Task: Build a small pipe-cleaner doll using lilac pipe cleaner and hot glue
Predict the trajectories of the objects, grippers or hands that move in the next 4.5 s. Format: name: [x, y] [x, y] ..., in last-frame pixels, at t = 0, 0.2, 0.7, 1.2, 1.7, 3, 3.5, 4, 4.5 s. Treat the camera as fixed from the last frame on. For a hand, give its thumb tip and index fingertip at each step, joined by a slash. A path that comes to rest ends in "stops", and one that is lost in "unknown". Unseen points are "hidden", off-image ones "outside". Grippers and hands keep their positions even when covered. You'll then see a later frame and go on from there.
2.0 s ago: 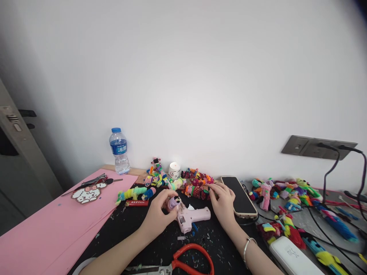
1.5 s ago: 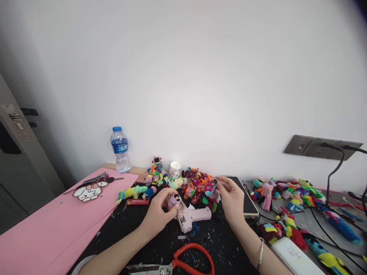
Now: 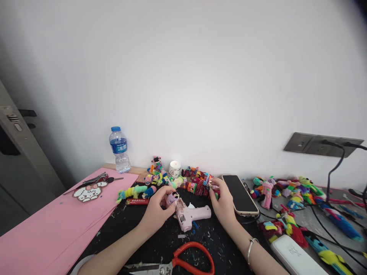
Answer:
lilac pipe-cleaner doll: [171, 199] [171, 200] [171, 199] [169, 194] [167, 191] [172, 194] [172, 194] [170, 192] [167, 188]
pale pink hot glue gun: [188, 216] [188, 216] [185, 210] [186, 210] [186, 210] [186, 210] [186, 210] [185, 209] [192, 203]
short blue pipe-cleaner piece: [195, 225] [195, 225] [195, 225] hidden hidden [195, 231] stops
left hand: [173, 202]/[176, 194] [174, 202]/[176, 193] [174, 200]/[176, 192] [172, 194]/[171, 188] [170, 190]/[168, 184] [173, 192]/[172, 187] [173, 192]/[172, 187] [171, 190]/[171, 184] [167, 185]/[166, 181]
right hand: [213, 188]/[211, 182] [201, 205]/[202, 213] [200, 206]/[199, 216] [194, 224]/[196, 223] [202, 226]/[199, 225] [201, 235]/[199, 231] [199, 219]/[202, 224] [201, 216]/[190, 199] [197, 208]/[193, 199]

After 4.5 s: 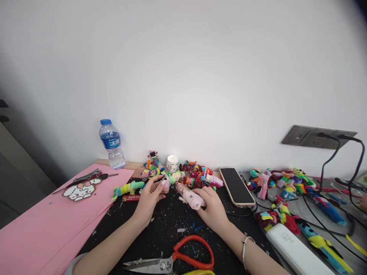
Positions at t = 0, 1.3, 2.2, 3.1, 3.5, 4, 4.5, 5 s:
lilac pipe-cleaner doll: [165, 184] [171, 190] [171, 190] [169, 187] [172, 188] [182, 203] stops
pale pink hot glue gun: [191, 197] [197, 193] [197, 191] [188, 197] stops
left hand: [165, 181]/[164, 177] [171, 187]/[171, 182] [171, 186]/[170, 182] [168, 184]/[167, 177] [171, 186]/[172, 181] [180, 202]/[184, 199] [181, 206]/[187, 204] [181, 206]/[186, 203]
right hand: [197, 202]/[192, 194] [194, 200]/[190, 193] [195, 198]/[192, 191] [200, 204]/[193, 191] [199, 206]/[192, 193] [193, 207]/[190, 205] [192, 206]/[192, 209] [192, 206]/[192, 208]

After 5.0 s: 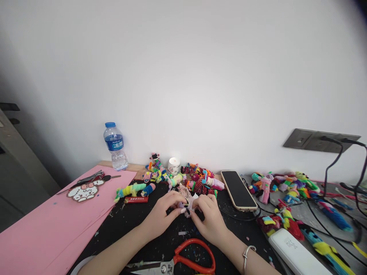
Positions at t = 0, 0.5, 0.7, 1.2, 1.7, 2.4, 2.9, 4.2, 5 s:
lilac pipe-cleaner doll: [183, 206] [176, 197] [177, 197] [177, 196] [178, 198] [180, 202] [183, 207] [183, 210] [183, 210]
short blue pipe-cleaner piece: hidden hidden hidden [198, 229] [194, 227] [191, 203] [187, 204] [187, 208] [188, 207]
left hand: [182, 209]/[187, 206] [176, 199]/[180, 194] [176, 200]/[180, 194] [177, 196]/[178, 191] [178, 197]/[178, 192] [181, 201]/[181, 196] [183, 206]/[184, 201] stops
right hand: [194, 209]/[194, 211] [197, 220]/[198, 224] [205, 226]/[201, 227] [204, 229]/[198, 228] [203, 228]/[195, 226] [193, 202]/[191, 203] [194, 206]/[190, 208] [192, 208]/[189, 212] [195, 207]/[195, 215]

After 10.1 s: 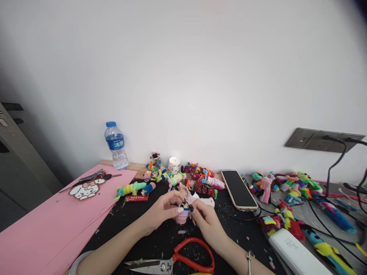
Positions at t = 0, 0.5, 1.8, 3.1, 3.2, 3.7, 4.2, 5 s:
lilac pipe-cleaner doll: [182, 215] [182, 217] [178, 200] [171, 192] [171, 193] [168, 198] [169, 201] [169, 202]
pale pink hot glue gun: [190, 199] [190, 199] [190, 203] [196, 201] [196, 202] [197, 207] stops
short blue pipe-cleaner piece: [186, 209] [185, 211] [181, 194] [173, 187] [173, 187] [170, 191] [170, 194] [171, 197]
left hand: [184, 209]/[184, 202] [184, 211]/[185, 203] [176, 195]/[177, 189] [169, 186]/[170, 184] [169, 187]/[171, 184] [167, 188]/[170, 186] [169, 191]/[173, 189] [170, 193]/[174, 192]
right hand: [190, 206]/[194, 219] [189, 206]/[193, 221] [202, 209]/[193, 196] [196, 205]/[193, 203] [196, 206]/[193, 204] [194, 210]/[194, 210] [194, 212]/[193, 212] [194, 212]/[195, 215]

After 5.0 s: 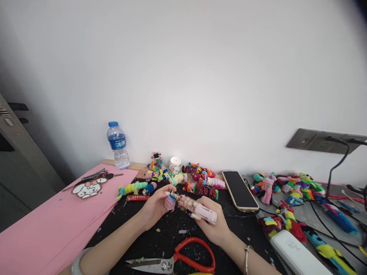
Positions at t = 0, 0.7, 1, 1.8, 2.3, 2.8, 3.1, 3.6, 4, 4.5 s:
lilac pipe-cleaner doll: [170, 202] [169, 199] [166, 191] [176, 200] [181, 209] stops
pale pink hot glue gun: [198, 209] [198, 206] [197, 202] [186, 216] [186, 219] stops
short blue pipe-cleaner piece: [172, 197] [171, 194] [167, 186] [179, 201] [185, 210] stops
left hand: [171, 192]/[175, 191] [169, 190]/[172, 189] [164, 185]/[166, 183] [174, 198]/[178, 194] [179, 209]/[184, 205] [179, 211]/[185, 207] [178, 211]/[185, 207] stops
right hand: [195, 212]/[196, 214] [196, 210]/[198, 212] [198, 208]/[196, 205] [197, 214]/[192, 209] [195, 212]/[193, 216] stops

